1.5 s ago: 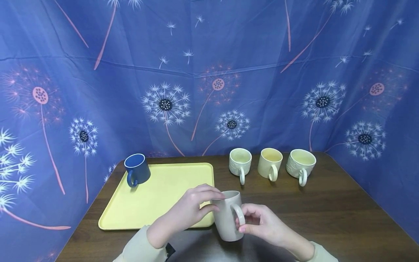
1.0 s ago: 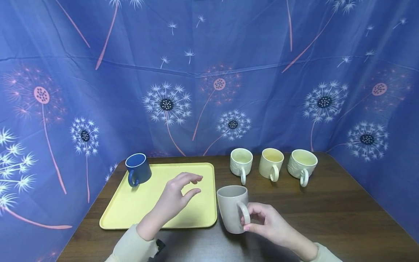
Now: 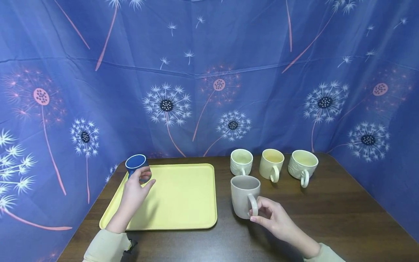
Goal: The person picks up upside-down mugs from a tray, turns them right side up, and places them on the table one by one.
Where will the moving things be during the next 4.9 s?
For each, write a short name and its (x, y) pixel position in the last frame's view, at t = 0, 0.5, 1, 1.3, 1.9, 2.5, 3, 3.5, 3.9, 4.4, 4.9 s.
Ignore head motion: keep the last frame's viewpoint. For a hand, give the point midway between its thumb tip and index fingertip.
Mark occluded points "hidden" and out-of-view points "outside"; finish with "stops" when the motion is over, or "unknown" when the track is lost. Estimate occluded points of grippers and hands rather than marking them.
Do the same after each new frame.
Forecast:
dark blue mug: (138, 167) (138, 167) (138, 167) (138, 167) (138, 167) (138, 170) (138, 170) (141, 171) (142, 172) (143, 174) (145, 177)
left hand: (153, 175) (136, 174) (129, 177) (129, 180) (135, 188) (135, 190) (138, 190) (142, 188) (143, 187) (144, 186) (146, 182)
right hand: (256, 219) (257, 216) (257, 220) (257, 225) (257, 227) (257, 228) (258, 227) (261, 224) (264, 219) (269, 211) (269, 210)

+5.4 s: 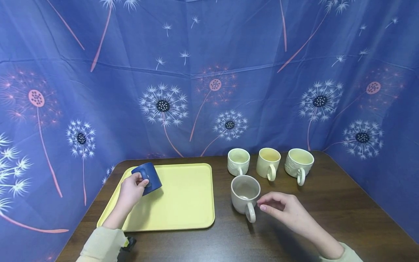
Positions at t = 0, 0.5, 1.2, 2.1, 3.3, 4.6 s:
dark blue mug: (147, 178) (157, 178) (170, 180) (197, 192) (228, 217) (232, 226)
left hand: (147, 183) (156, 183) (169, 186) (194, 199) (223, 224) (228, 223)
right hand: (265, 207) (264, 204) (262, 195) (248, 192) (233, 204) (238, 215)

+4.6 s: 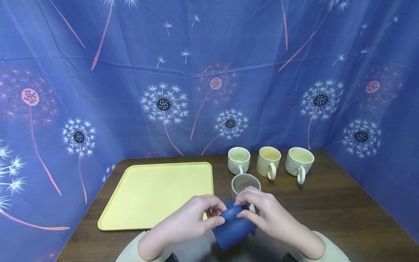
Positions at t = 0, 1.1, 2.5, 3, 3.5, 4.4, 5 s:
dark blue mug: (232, 225) (232, 219) (224, 224) (226, 231) (227, 234) (235, 212) (248, 198)
left hand: (229, 222) (226, 208) (229, 207) (235, 215) (239, 218) (232, 206) (219, 203)
right hand: (239, 214) (242, 212) (238, 216) (238, 227) (240, 234) (253, 220) (270, 210)

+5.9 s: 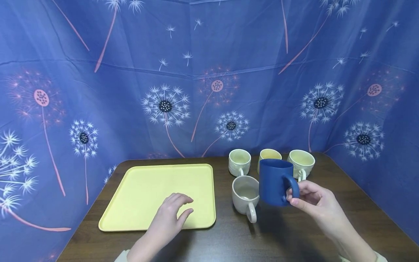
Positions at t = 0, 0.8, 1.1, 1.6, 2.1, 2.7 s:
left hand: (196, 209) (184, 210) stops
right hand: (295, 199) (299, 198) (294, 202) (290, 204) (289, 208) (291, 212)

